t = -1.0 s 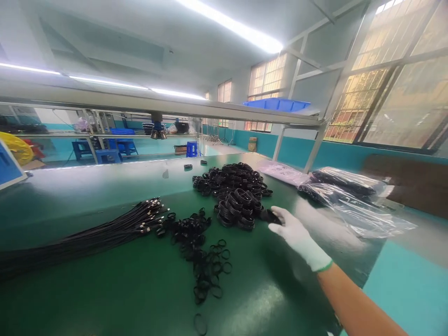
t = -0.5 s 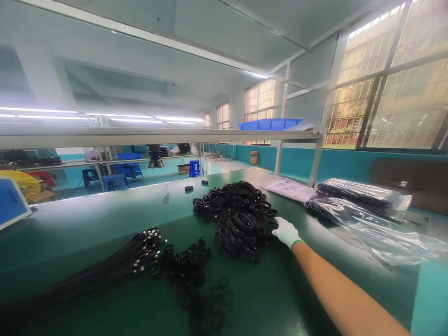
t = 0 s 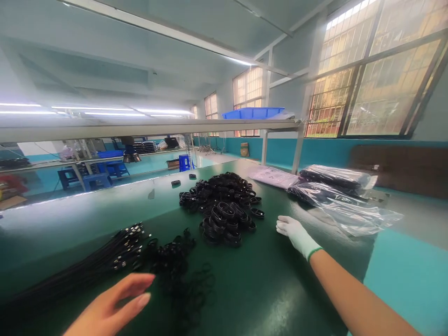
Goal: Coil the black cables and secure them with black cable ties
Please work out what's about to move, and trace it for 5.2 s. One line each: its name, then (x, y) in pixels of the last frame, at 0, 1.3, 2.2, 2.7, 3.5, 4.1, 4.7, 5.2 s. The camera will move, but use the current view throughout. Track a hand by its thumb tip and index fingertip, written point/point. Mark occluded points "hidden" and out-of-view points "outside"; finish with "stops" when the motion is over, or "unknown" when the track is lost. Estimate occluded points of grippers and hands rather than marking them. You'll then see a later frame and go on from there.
bunch of coiled black cables: (225, 222) (224, 226) (225, 185) (223, 189) stops
coiled black cable: hidden hidden (233, 223) (233, 223) (233, 223) (243, 217) (257, 217) (253, 222)
left hand: (146, 283)/(143, 275) (215, 193)/(222, 207) unknown
right hand: (277, 219)/(276, 218) (236, 192)/(234, 202) (234, 168)/(236, 170) (250, 244)/(243, 229) (238, 217)/(237, 216) (240, 203)/(235, 207) (259, 195)/(253, 204) (252, 198)/(246, 209)

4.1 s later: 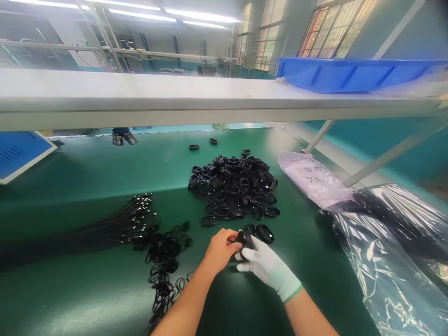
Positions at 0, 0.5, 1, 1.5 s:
coiled black cable: (243, 244) (256, 272) (249, 272) (243, 283)
left hand: (238, 244)/(240, 238) (243, 266)/(258, 255) (238, 272)/(248, 262) (230, 280)/(236, 273)
right hand: (241, 251)/(237, 235) (268, 282)/(255, 277) (259, 261)/(245, 268) (245, 279)/(236, 290)

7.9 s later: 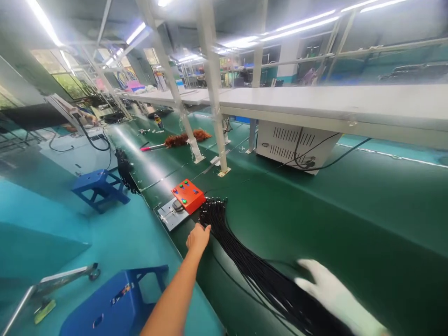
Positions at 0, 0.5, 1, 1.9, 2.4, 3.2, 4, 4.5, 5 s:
bundle of long black cables: (270, 285) (281, 285) (289, 285) (301, 276) (316, 288) (363, 297) (385, 308) (383, 307) (361, 310)
left hand: (210, 229)/(206, 225) (229, 227)/(233, 222) (228, 233)/(237, 226) (286, 243)/(287, 245) (340, 276)/(350, 275) outside outside outside outside/(434, 306)
right hand: (305, 285)/(302, 270) (289, 279)/(284, 262) unknown

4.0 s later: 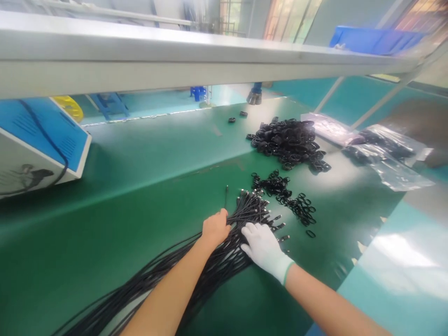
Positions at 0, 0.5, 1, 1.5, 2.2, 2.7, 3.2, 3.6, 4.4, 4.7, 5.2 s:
bundle of long black cables: (165, 280) (161, 284) (147, 318) (182, 299) outside outside outside outside (162, 322) outside outside
left hand: (230, 227)/(227, 217) (228, 220)/(226, 216) (191, 235)/(187, 233) outside outside unknown
right hand: (244, 246)/(245, 237) (239, 247)/(239, 242) (230, 241)/(229, 235) (218, 241)/(217, 237) unknown

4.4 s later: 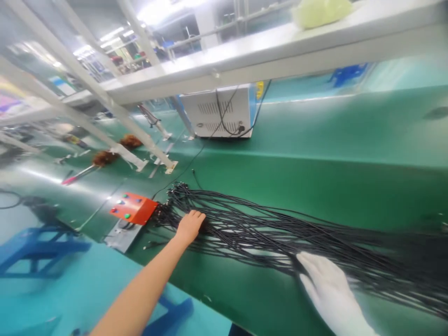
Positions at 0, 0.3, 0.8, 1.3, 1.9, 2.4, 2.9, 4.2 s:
bundle of long black cables: (301, 243) (294, 244) (272, 240) (257, 237) (252, 233) (246, 229) (246, 221) (302, 222)
left hand: (205, 223)/(207, 219) (191, 222)/(196, 221) (174, 213)/(181, 212) (185, 209)/(186, 203) (180, 193)/(180, 192) (183, 207)/(189, 206) unknown
right hand: (308, 274)/(302, 257) (294, 280)/(289, 263) (270, 276)/(264, 261) (257, 263)/(255, 251) (255, 262)/(250, 249) (266, 240)/(265, 234) (329, 256)/(326, 247) outside

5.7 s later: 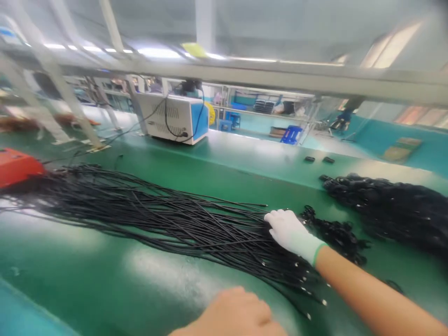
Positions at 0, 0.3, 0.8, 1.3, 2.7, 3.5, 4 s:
bundle of long black cables: (175, 219) (168, 228) (172, 228) (186, 225) (169, 229) (192, 231) (198, 240)
left hand: outside (230, 270)/(236, 265) (229, 245)/(232, 247) (251, 228)/(253, 229) (250, 266)/(264, 263) (249, 295)/(260, 295) (246, 287)/(249, 279)
right hand: (274, 226)/(269, 225) (276, 229)/(276, 229) (278, 249)/(275, 252) (286, 239)/(287, 240) (273, 256)/(274, 254) (311, 308)/(301, 296) (304, 285)/(288, 283)

